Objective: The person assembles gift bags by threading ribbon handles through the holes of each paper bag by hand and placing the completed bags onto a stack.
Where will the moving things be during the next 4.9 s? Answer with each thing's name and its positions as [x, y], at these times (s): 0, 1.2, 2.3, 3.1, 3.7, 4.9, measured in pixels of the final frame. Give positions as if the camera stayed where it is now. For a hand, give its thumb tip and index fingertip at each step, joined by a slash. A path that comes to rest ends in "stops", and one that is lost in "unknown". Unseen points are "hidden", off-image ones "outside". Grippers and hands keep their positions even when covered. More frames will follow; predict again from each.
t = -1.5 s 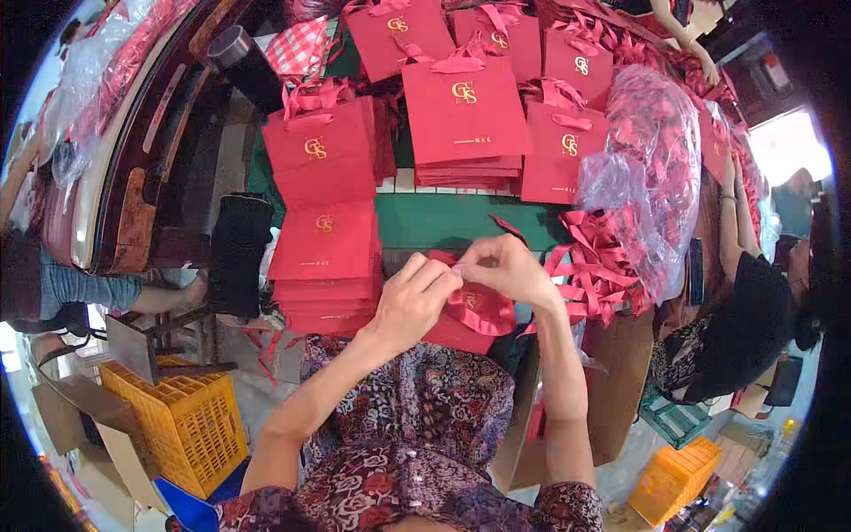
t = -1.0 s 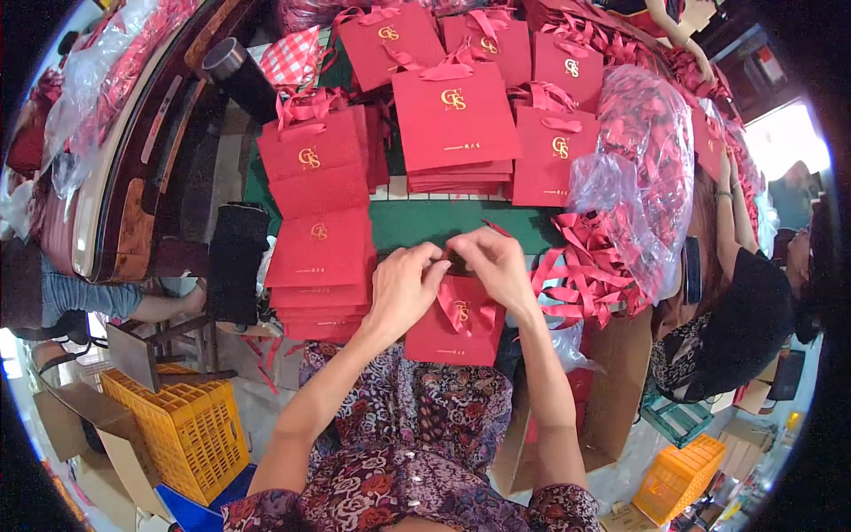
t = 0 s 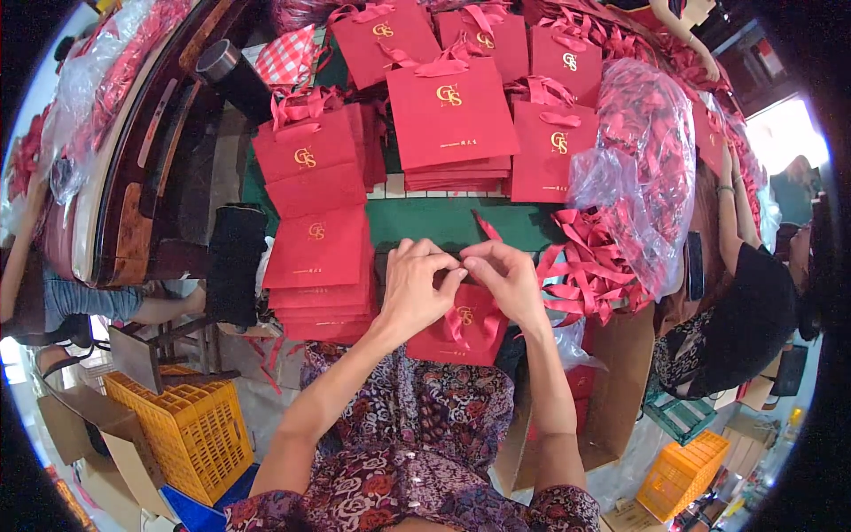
red paper gift bag: [459, 326] [412, 284] [458, 315] [449, 327] stops
red ribbon handle: [469, 326] [454, 227] [455, 238] [450, 248] [450, 249] [443, 253]
red ribbon handle: hidden hidden [505, 298] [513, 315] [507, 317] [465, 289]
left hand: [459, 273]/[454, 269] [394, 300]/[381, 271] [463, 303]/[453, 259] [450, 290]/[455, 278] [446, 290]/[454, 279] [458, 304]/[449, 289]
right hand: [467, 262]/[465, 256] [477, 273]/[475, 261] [485, 290]/[494, 283] [471, 303]/[480, 298] [465, 305]/[475, 301] [480, 297]/[478, 284]

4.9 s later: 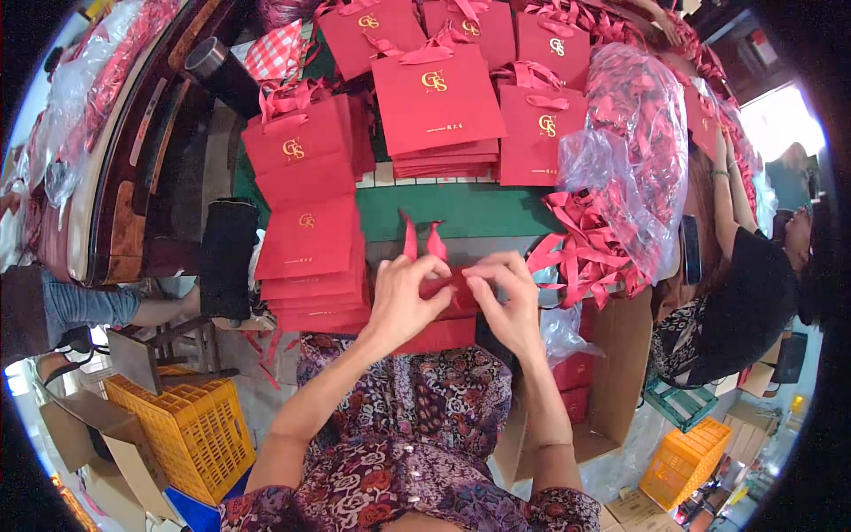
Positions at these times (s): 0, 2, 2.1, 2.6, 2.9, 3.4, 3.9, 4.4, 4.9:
red paper gift bag: [445, 317] [444, 289] [447, 292] [446, 289] [439, 294] [433, 305] [440, 301] [443, 303] [449, 318]
red ribbon handle: [435, 239] [446, 214] [446, 214] [446, 214] [446, 214] [446, 214] [445, 211] [445, 219] [442, 235]
red ribbon handle: [459, 275] [455, 319] [458, 320] [436, 316] [497, 279] [502, 286] [502, 282] [493, 286] [459, 331]
left hand: [452, 291]/[443, 276] [431, 344]/[433, 339] [428, 343]/[429, 334] [426, 318]/[421, 295] [410, 282]/[408, 245] [411, 283]/[417, 261] [419, 283]/[418, 277] [425, 287]/[423, 274] [431, 295]/[428, 291]
right hand: [473, 283]/[471, 270] [471, 285]/[486, 287] [475, 290]/[492, 287] [433, 327]/[434, 311] [439, 290]/[444, 283] [434, 280]/[443, 278] [432, 285]/[442, 284] [444, 288]/[446, 276] [438, 278]/[442, 275]

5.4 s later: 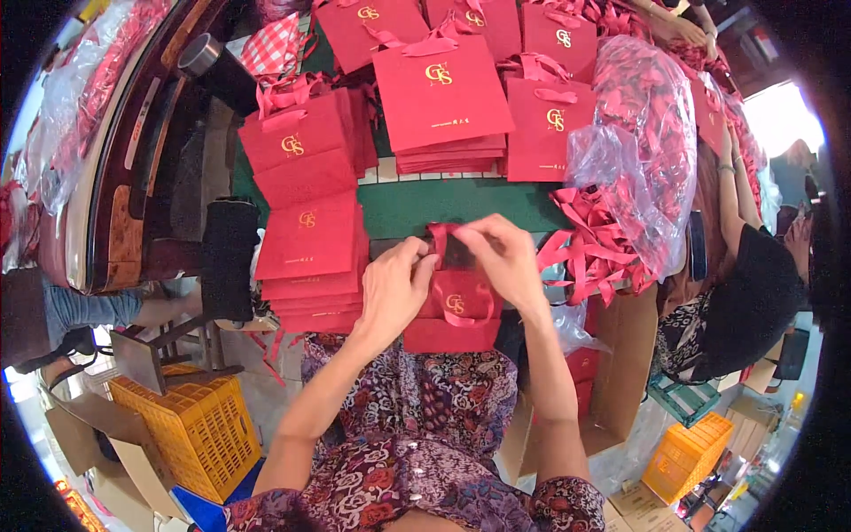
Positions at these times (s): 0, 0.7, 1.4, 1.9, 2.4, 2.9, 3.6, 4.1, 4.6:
red paper gift bag: [453, 310] [457, 316] [457, 308] [423, 300] [286, 166] [304, 161] [320, 160] stops
red paper gift bag: [306, 237] [306, 237] [306, 237] [306, 237] [306, 237] [308, 241] [310, 235] [403, 250] [449, 274]
red ribbon handle: [439, 234] [455, 236] [459, 246] [471, 225] [284, 97] [300, 88] stops
red ribbon handle: [468, 319] [470, 326] [468, 297] [444, 255] [278, 130] [293, 124] [309, 125] stops
left hand: [433, 259]/[421, 256] [442, 270]/[430, 270] [445, 302]/[431, 263] [395, 296]/[378, 246] [263, 161]/[253, 147] [275, 157]/[241, 148] [302, 281]/[255, 262] [302, 283]/[288, 262] [329, 225]/[326, 207]
right hand: [465, 237]/[464, 235] [466, 264]/[475, 260] [487, 243]/[485, 247] [504, 221]/[492, 213] [420, 279]/[417, 272] [358, 270]/[352, 245] [361, 257]/[354, 239] [479, 257]/[474, 249] [501, 312]/[503, 301]

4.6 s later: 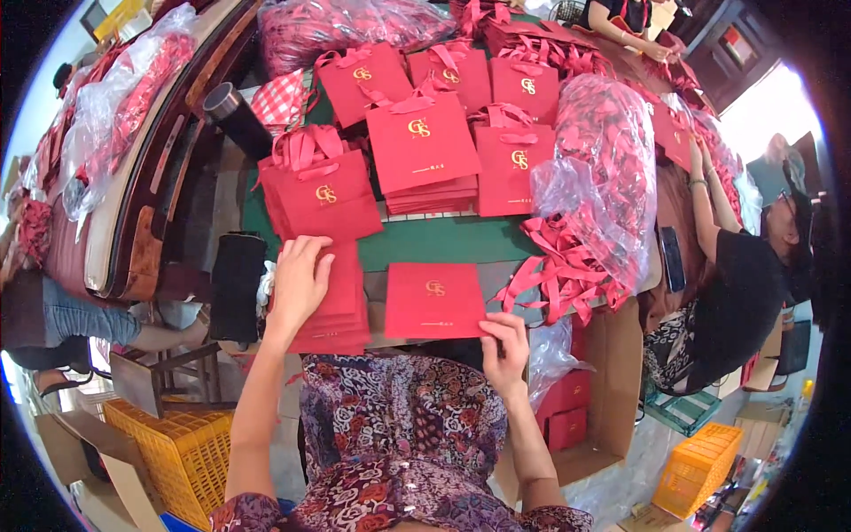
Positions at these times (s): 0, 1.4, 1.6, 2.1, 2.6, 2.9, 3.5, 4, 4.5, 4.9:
red paper gift bag: [435, 301] [426, 292] [428, 307] [430, 321] [434, 324] [434, 329] [439, 349] [433, 347] [447, 360] [430, 324]
red ribbon handle: hidden [513, 294] [514, 304] [512, 311] [514, 331] [515, 335] [460, 344] [463, 359] [462, 322] [461, 309]
left hand: [329, 259]/[328, 243] [431, 294]/[418, 247] [437, 309]/[427, 257] [433, 308]/[432, 285] [425, 312]/[432, 302] [422, 312]/[427, 300] [447, 337]/[443, 332] [447, 352]/[446, 348] [452, 351]/[444, 344] [446, 297]/[439, 287]
right hand: [484, 335]/[485, 324] [486, 327]/[492, 320] [465, 317]/[470, 312] [451, 299]/[458, 298] [446, 303]/[453, 303] [442, 307]/[450, 297] [463, 322]/[463, 315] [459, 341]/[456, 332] [474, 289]/[473, 285] [475, 338]/[477, 327]

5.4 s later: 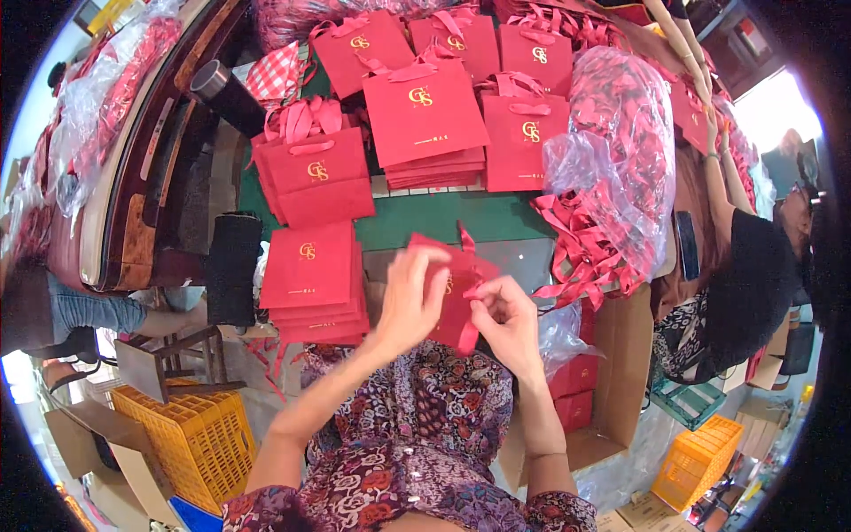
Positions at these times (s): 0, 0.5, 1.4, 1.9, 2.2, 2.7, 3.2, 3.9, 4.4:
red paper gift bag: [445, 293] [433, 290] [434, 302] [429, 310] [438, 305] [448, 318] [442, 331] [431, 325] [434, 331]
red ribbon handle: [469, 326] [458, 320] [481, 273] [480, 273] [482, 270] [458, 268] [459, 342] [439, 309] [443, 320]
left hand: [445, 275]/[443, 261] [447, 337]/[454, 343] [418, 271]/[425, 245] [421, 270]/[422, 263] [424, 273]/[423, 268] [440, 292]/[428, 280] [437, 310]/[433, 305] [423, 279]/[413, 272] [428, 261]/[423, 259]
right hand: [472, 305]/[475, 297] [478, 308]/[478, 287] [446, 279]/[452, 276] [436, 281]/[445, 284] [434, 281]/[443, 281] [459, 275]/[463, 273] [441, 281]/[444, 283] [443, 258]/[458, 258] [454, 262]/[461, 261]

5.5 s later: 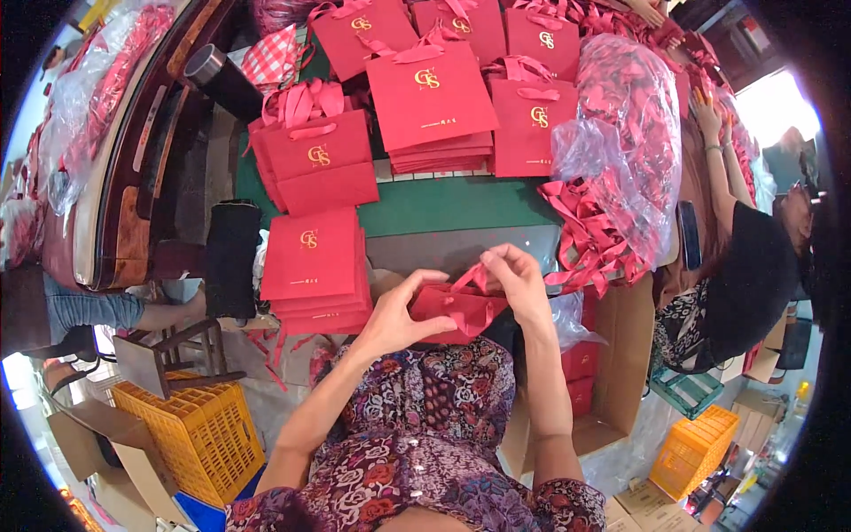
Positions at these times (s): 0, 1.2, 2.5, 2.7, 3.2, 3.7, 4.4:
red paper gift bag: [455, 314] [439, 260] [449, 303] [448, 303] [446, 307] [446, 319] [439, 293]
red ribbon handle: [465, 290] [423, 201] [440, 222] [439, 223] [436, 228] [449, 244] [450, 219]
red ribbon handle: hidden hidden [532, 277] [529, 274] [529, 276] [469, 308] [469, 266]
left hand: [451, 316]/[442, 277] [450, 267]/[452, 238] [439, 281]/[450, 261] [439, 281]/[450, 264] [448, 289]/[446, 268] [455, 302]/[457, 297] [449, 265]/[438, 257]
right hand: [484, 253]/[481, 260] [511, 286]/[511, 276] [464, 275]/[477, 276] [463, 274]/[475, 277] [448, 275]/[467, 267] [466, 292]/[466, 286] [490, 279]/[494, 273]

